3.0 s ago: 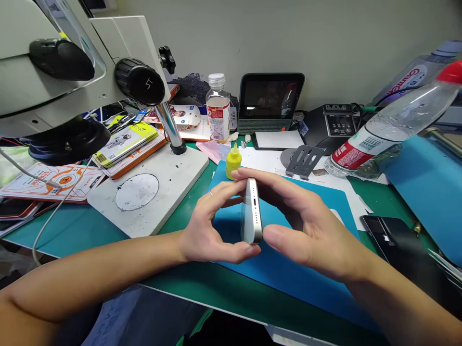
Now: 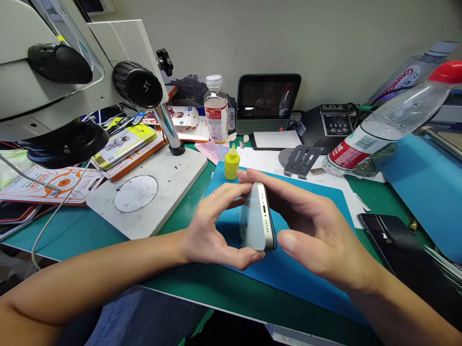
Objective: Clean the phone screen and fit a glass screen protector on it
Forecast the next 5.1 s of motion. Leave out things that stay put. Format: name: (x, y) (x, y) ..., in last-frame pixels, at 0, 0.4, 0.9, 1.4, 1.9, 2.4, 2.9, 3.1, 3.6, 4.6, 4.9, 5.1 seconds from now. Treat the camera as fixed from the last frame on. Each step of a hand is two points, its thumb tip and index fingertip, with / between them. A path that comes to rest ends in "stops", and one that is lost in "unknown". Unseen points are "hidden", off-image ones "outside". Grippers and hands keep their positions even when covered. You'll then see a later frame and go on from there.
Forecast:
white smartphone: (257, 217) (257, 218) (256, 218) (255, 219) (252, 220) (250, 219) (250, 217) (256, 221) (250, 230) (253, 234) (252, 227) (258, 225)
glass screen protector: (273, 221) (273, 221) (273, 220) (274, 220) (273, 221) (266, 219) (263, 218) (264, 223) (252, 231) (263, 234) (269, 228) (299, 211)
left hand: (264, 260)/(262, 187) (264, 259)/(262, 186) (263, 260)/(262, 188) (262, 257)/(260, 188) (257, 255)/(258, 187) (257, 259)/(255, 187) (259, 261)/(253, 187) (265, 267)/(265, 191) (270, 288)/(269, 198) (267, 277)/(263, 204) (260, 262)/(258, 196) (260, 253)/(250, 180)
right hand: (269, 231)/(247, 172) (270, 231)/(248, 171) (275, 236)/(257, 164) (274, 236)/(255, 162) (273, 238)/(253, 166) (265, 251)/(250, 172) (249, 256)/(247, 180) (256, 262)/(253, 185) (255, 275)/(260, 195) (271, 274)/(276, 207) (271, 266)/(275, 198) (310, 250)/(303, 180)

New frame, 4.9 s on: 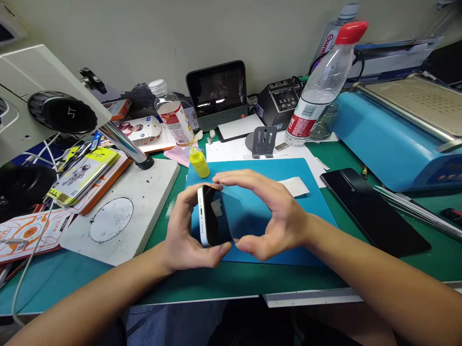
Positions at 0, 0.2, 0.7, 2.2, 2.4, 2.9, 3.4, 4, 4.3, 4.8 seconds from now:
white smartphone: (214, 216) (217, 213) (233, 215) (242, 212) (243, 212) (244, 213) stops
glass screen protector: (235, 211) (252, 189) (271, 149) (251, 176) stops
small yellow squeeze bottle: (199, 163) (199, 163) (199, 163) (199, 160) (199, 160) (286, 178) (272, 200) (275, 205) stops
left hand: (230, 244)/(212, 187) (228, 237)/(200, 174) (232, 234)/(218, 189) (234, 227)/(231, 194) (234, 225)/(231, 194) (240, 232)/(229, 191) (238, 228)/(228, 189) (238, 229)/(230, 193) stops
right hand: (231, 245)/(218, 185) (251, 221)/(237, 162) (285, 140)/(291, 98) (197, 173)/(195, 156) (197, 168)/(197, 160) (280, 190)/(282, 157) (271, 205)/(253, 186) (275, 209)/(256, 193) (273, 211)/(253, 194) (273, 214)/(255, 198)

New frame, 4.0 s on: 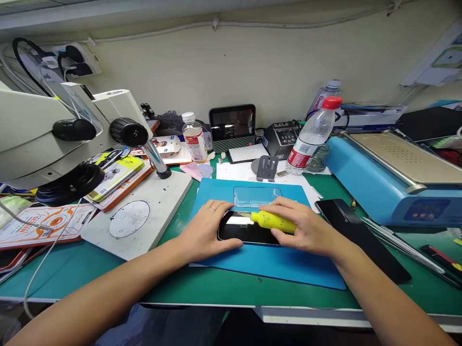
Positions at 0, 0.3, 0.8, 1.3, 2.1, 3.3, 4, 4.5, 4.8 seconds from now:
small yellow squeeze bottle: (274, 222) (272, 223) (271, 224) (272, 223) (287, 212) (218, 185) stops
white cleaning cloth: (275, 203) (275, 203) (275, 203) (275, 203) (275, 203) (280, 212) (256, 210) (238, 212) (237, 220)
left hand: (241, 241)/(236, 208) (240, 242)/(236, 208) (240, 243)/(236, 210) (239, 244)/(237, 212) (241, 241)/(235, 213) (229, 239)/(230, 220) (241, 238)/(232, 201) (220, 211)/(223, 212) (238, 235)/(236, 198)
right hand: (274, 226)/(258, 210) (272, 227)/(256, 211) (272, 230)/(257, 215) (273, 230)/(258, 215) (285, 219)/(278, 200) (282, 216)/(281, 209) (259, 188)/(261, 194) (244, 204)/(237, 193) (249, 216)/(239, 197)

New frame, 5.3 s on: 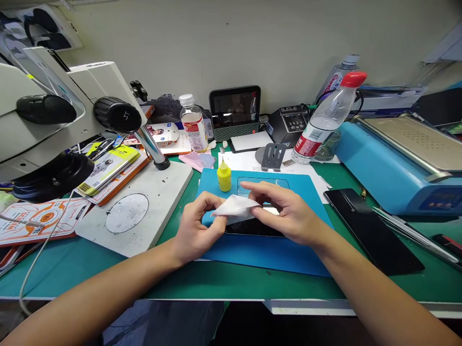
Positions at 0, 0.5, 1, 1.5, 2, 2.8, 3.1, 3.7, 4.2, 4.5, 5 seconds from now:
white cleaning cloth: (235, 208) (243, 212) (249, 209) (248, 204) (248, 212) (260, 193) (284, 194) (263, 210) (272, 220) (261, 212) (271, 214)
left hand: (224, 213)/(222, 214) (218, 214)/(232, 215) (220, 205)/(233, 189) (235, 209)/(233, 213) (235, 213)/(234, 207) (237, 212)/(238, 204) (224, 215)/(238, 196) (255, 256)/(244, 196) (252, 251)/(247, 203) (252, 249)/(247, 202) (249, 245)/(247, 202)
right hand: (253, 207)/(238, 186) (259, 199)/(246, 198) (271, 206)/(254, 210) (259, 193)/(248, 175) (248, 212)/(251, 216) (261, 186)/(259, 185) (283, 186)/(280, 186) (274, 213)/(253, 206) (284, 235)/(262, 223) (274, 226)/(251, 211) (285, 227)/(262, 211)

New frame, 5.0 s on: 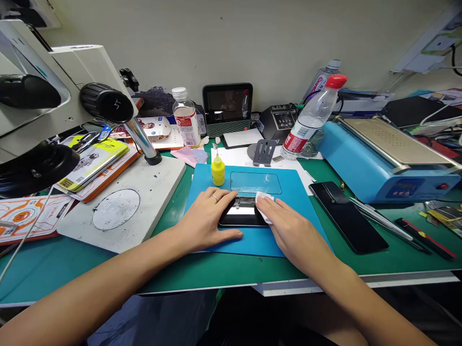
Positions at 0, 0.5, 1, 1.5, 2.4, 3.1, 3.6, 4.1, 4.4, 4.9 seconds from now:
white smartphone: (245, 212) (248, 213) (248, 213) (247, 212) (241, 213) (245, 211) (253, 210) (251, 212) (236, 212) (242, 211)
white cleaning cloth: (263, 205) (270, 216) (258, 225) (259, 221) (254, 210) (260, 211) (239, 211) (226, 217) (250, 207) (250, 219)
left hand: (243, 235)/(241, 194) (240, 227)/(240, 194) (240, 226)/(242, 195) (240, 226)/(242, 195) (239, 226)/(239, 195) (239, 227)/(240, 193) (217, 210)/(227, 182) (209, 204)/(217, 187) (211, 203)/(220, 188) (211, 199)/(220, 189)
right hand: (276, 217)/(254, 202) (287, 232)/(263, 214) (278, 243)/(251, 222) (275, 240)/(251, 219) (267, 225)/(249, 207) (273, 228)/(253, 208) (255, 230)/(232, 211) (235, 237)/(218, 217) (260, 225)/(239, 204) (266, 242)/(243, 215)

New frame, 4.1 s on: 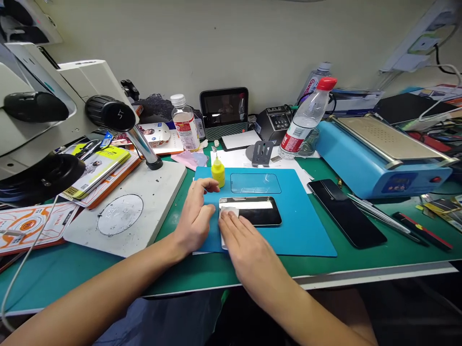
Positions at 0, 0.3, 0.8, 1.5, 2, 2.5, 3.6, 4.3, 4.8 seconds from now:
white smartphone: (250, 211) (238, 212) (243, 210) (240, 212) (241, 211) (255, 211) (243, 211) stops
white cleaning cloth: (227, 217) (250, 207) (251, 218) (252, 209) (251, 209) (220, 208) (272, 213) (264, 206) (260, 215)
left hand: (210, 205)/(218, 188) (212, 204)/(221, 189) (212, 200)/(221, 190) (214, 196)/(223, 191) (214, 194)/(222, 193) (211, 193)/(221, 192) (212, 196)/(221, 195) (213, 197)/(223, 196) (220, 197)/(227, 192)
right hand: (237, 237)/(219, 217) (260, 224)/(240, 204) (267, 240)/(243, 215) (238, 235)/(244, 204) (235, 247)/(243, 205) (202, 253)/(212, 206) (254, 248)/(265, 206) (242, 235)/(253, 199) (244, 251)/(249, 211)

